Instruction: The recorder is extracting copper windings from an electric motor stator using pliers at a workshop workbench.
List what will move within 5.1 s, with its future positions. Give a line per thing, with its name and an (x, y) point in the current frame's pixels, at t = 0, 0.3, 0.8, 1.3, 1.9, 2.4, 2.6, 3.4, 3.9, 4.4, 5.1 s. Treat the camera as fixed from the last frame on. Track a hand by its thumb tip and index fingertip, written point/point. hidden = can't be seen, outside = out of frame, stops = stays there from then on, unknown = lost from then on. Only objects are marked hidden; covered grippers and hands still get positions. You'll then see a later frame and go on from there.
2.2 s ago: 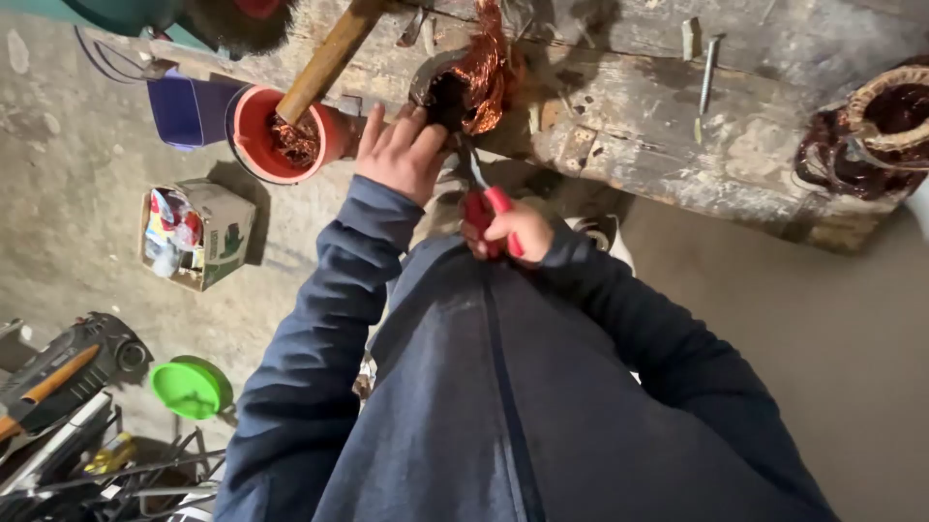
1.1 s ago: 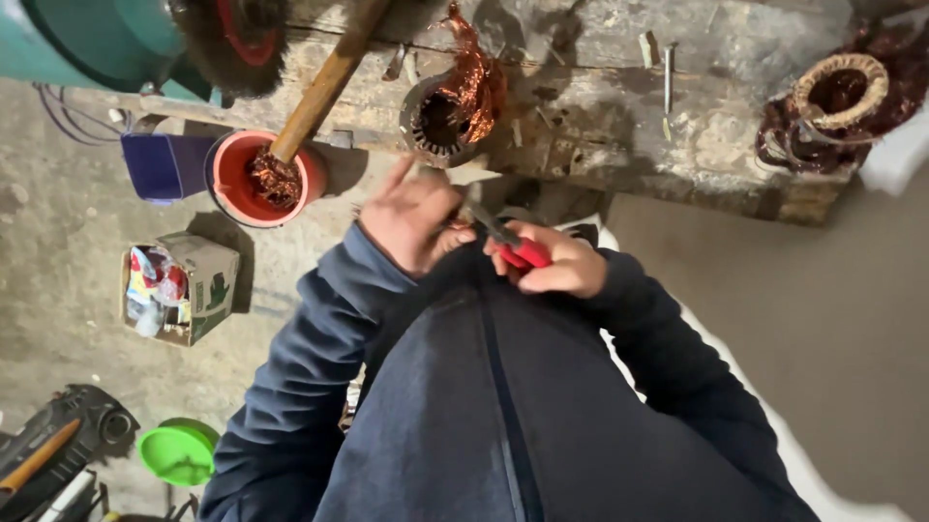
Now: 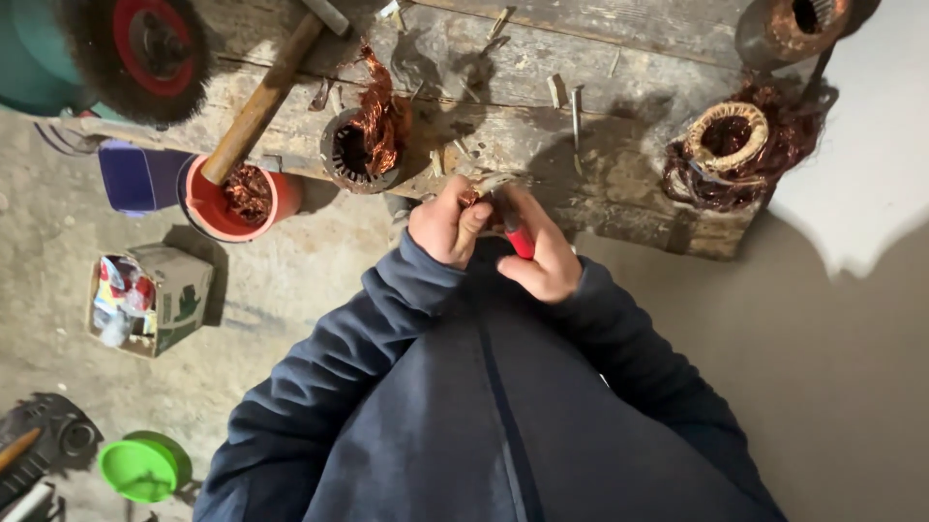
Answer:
red-handled pliers: (512, 225) (520, 228) (573, 160) (560, 139) (560, 139) (560, 139) (560, 139) hidden hidden hidden hidden
small bundle of copper wire: (469, 196) (482, 204) (484, 215) (490, 234) (481, 236) (447, 246) (409, 262) (97, 344) (95, 337) (90, 315) (159, 289)
left hand: (490, 206)/(475, 197) (502, 215)/(481, 191) (492, 221)/(474, 200) (504, 239)/(485, 219) (478, 236)/(469, 224) (427, 248)/(434, 228) (397, 261)/(400, 237) (132, 332)/(55, 282) (78, 341)/(74, 307) (102, 330)/(100, 298) (144, 264)/(133, 254)
right hand: (503, 261)/(499, 189) (522, 275)/(490, 222) (562, 185)/(593, 146) (506, 230)/(512, 217) (504, 244)/(493, 211) (457, 261)/(458, 238) (430, 269)/(424, 252) (94, 349)/(81, 275) (97, 367)/(111, 331) (84, 323)/(104, 313) (142, 262)/(172, 287)

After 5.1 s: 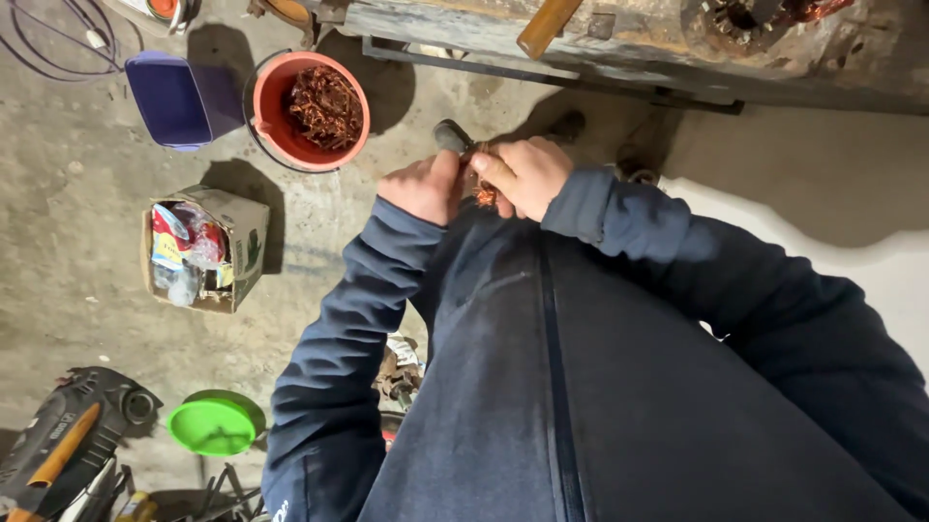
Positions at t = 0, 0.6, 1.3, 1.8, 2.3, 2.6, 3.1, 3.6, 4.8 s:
red-handled pliers: hidden hidden hidden hidden hidden hidden hidden outside (800, 53)
motor stator with loose copper windings: (743, 17) (743, 17) (743, 17) (743, 17) (743, 17) (743, 17) (743, 17) (743, 17) (660, 12)
small bundle of copper wire: (483, 191) (493, 190) (488, 154) (478, 167) (480, 155) (388, 163) hidden hidden hidden
left hand: (465, 165)/(451, 156) (498, 202)/(492, 192) (494, 185)/(481, 181) (490, 177)/(476, 169) (461, 159)/(463, 144) (392, 173)/(390, 168) (404, 206)/(398, 195) (595, 104)/(590, 75) (651, 57)/(641, 11)
right hand: (476, 159)/(491, 190) (498, 204)/(511, 160) (503, 186)/(493, 124) (486, 166)/(495, 152) (490, 135)/(490, 166) (518, 191)/(520, 135) (590, 193)/(598, 162) (831, 15)/outside (779, 40)/outside

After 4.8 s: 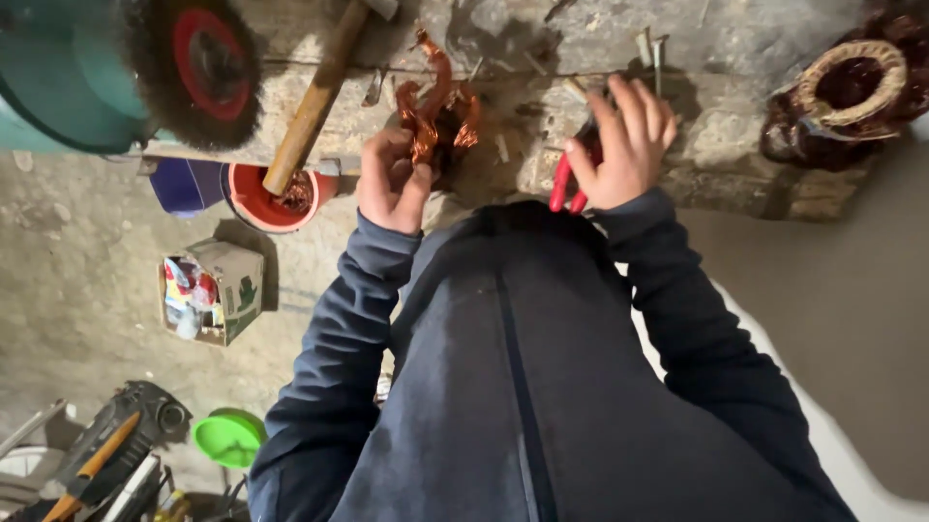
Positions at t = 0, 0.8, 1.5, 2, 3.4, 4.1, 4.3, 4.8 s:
red-handled pliers: (581, 157) (548, 149) (548, 149) (562, 163) (498, 208) (456, 191) (454, 192) (465, 215)
motor stator with loose copper windings: (433, 130) (393, 143) (405, 141) (412, 139) (402, 126) stops
left hand: (421, 168)/(402, 134) (426, 183)/(376, 104) (412, 186)/(386, 115) (386, 184)/(362, 131) (414, 149)/(396, 82) (414, 157)/(402, 89) (405, 155)/(396, 92) (404, 139)/(402, 96)
right hand: (568, 143)/(596, 95) (383, 200)/(390, 108) (304, 119)/(321, 77) (517, 184)/(586, 141) (478, 244)/(506, 197) (460, 224)/(492, 180) (459, 222)/(482, 190) (463, 256)/(475, 214)

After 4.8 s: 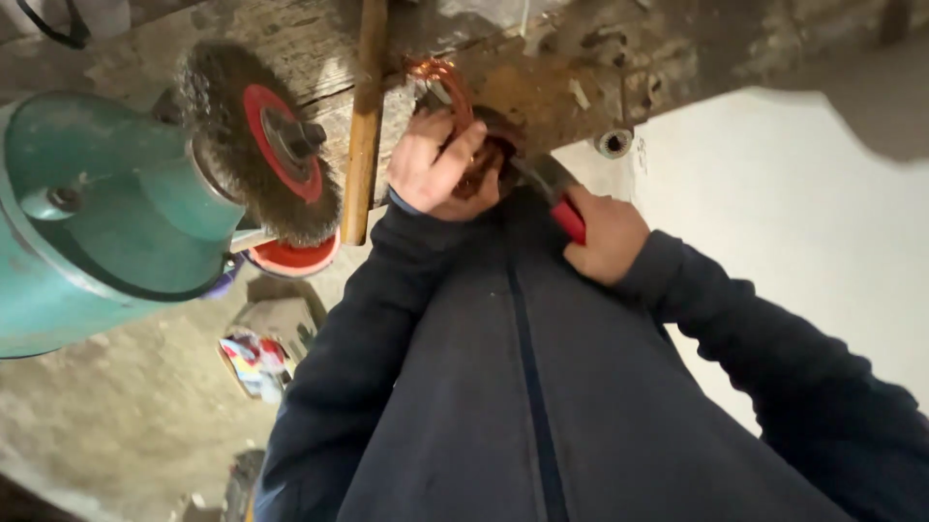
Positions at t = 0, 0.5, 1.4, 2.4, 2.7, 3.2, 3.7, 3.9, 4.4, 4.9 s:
red-handled pliers: (559, 206) (566, 208) (553, 209) (553, 209) (557, 208) (553, 233) (439, 182) (456, 191) (590, 217) (567, 209)
motor stator with loose copper windings: (480, 152) (484, 163) (483, 177) (487, 175) (484, 176) (484, 168) (443, 197) (445, 194) (475, 170) (479, 172)
left hand: (486, 162)/(478, 124) (491, 176)/(484, 134) (492, 187)/(476, 149) (495, 187)/(478, 147) (491, 186)/(478, 147) (486, 182)/(479, 140) (484, 196)/(451, 160) (482, 194)/(447, 166) (482, 188)/(454, 157) (486, 189)/(456, 154)
right hand: (571, 248)/(567, 199) (583, 242)/(551, 201) (563, 220)/(578, 189) (570, 227)/(577, 189) (568, 248)/(549, 208) (579, 277)/(529, 247) (495, 232)/(446, 231) (514, 236)/(449, 220) (598, 250)/(614, 178) (590, 231)/(587, 178)

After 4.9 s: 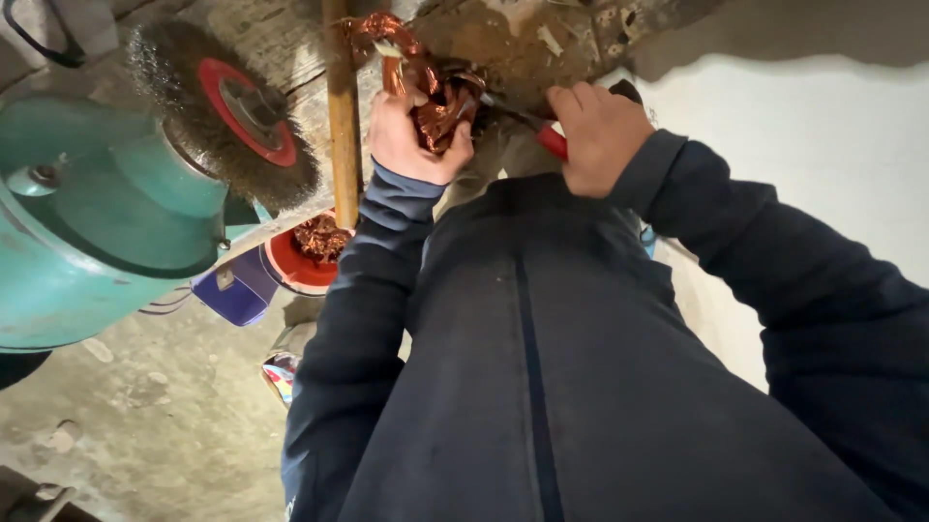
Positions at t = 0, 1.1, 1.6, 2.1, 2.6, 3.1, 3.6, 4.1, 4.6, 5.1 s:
red-handled pliers: (540, 129) (559, 162) (552, 171) (493, 133) (523, 156) (568, 160) (562, 162) (564, 157) (535, 107) (511, 115)
motor stator with loose copper windings: (446, 107) (478, 100) (469, 115) (450, 101) (448, 101) (447, 115) (464, 100) (451, 104) (454, 119) (426, 89)
left hand: (456, 123)/(417, 87) (473, 125)/(456, 76) (472, 126)/(459, 82) (456, 122)/(429, 67) (460, 113)/(418, 64) (370, 72)/(374, 96) (412, 82)/(401, 60) (435, 155)/(423, 133) (424, 156)/(441, 129) (459, 145)/(440, 125)
right hand: (568, 148)/(554, 93) (581, 187)/(542, 165) (580, 205)/(538, 191) (541, 178)/(481, 163) (572, 210)/(505, 169) (591, 214)/(544, 166) (586, 213)/(543, 170) (580, 198)/(557, 132) (553, 109)/(545, 55) (518, 142)/(531, 87)

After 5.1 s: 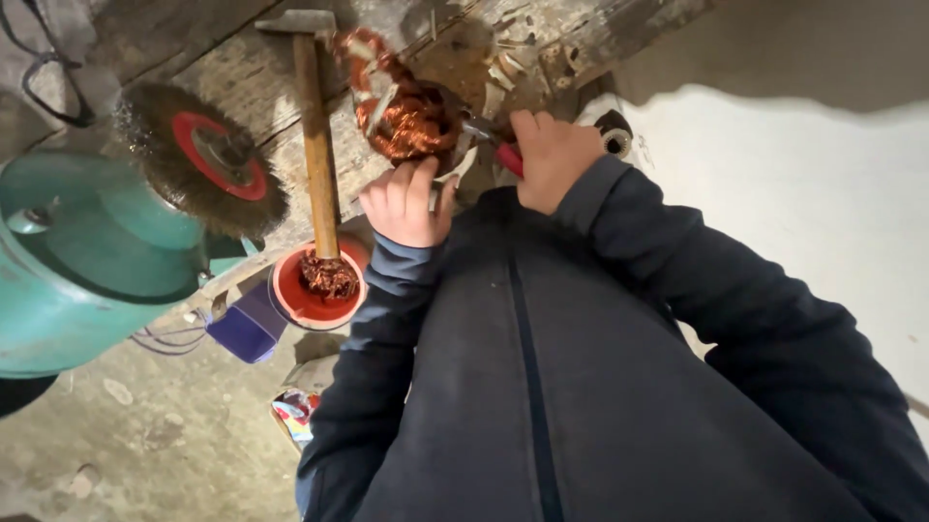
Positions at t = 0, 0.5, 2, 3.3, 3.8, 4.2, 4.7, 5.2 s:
red-handled pliers: (502, 145) (513, 153) (528, 165) (514, 122) (522, 167) (534, 166) (529, 156) (524, 145)
motor stator with loose copper windings: (421, 126) (424, 119) (449, 129) (463, 101) (453, 116) (456, 94) (457, 105) (460, 125)
left hand: (454, 176)/(434, 158) (441, 158)/(432, 124) (457, 88)/(448, 82) (461, 97)/(466, 42) (453, 108)/(449, 66) (471, 96)/(446, 67) stops
right hand: (510, 170)/(519, 119) (525, 183)/(519, 146) (544, 206)/(536, 137) (524, 155)/(536, 119) (527, 199)/(521, 177) (545, 196)/(524, 174) (554, 193)/(514, 189) (552, 164)/(548, 104)

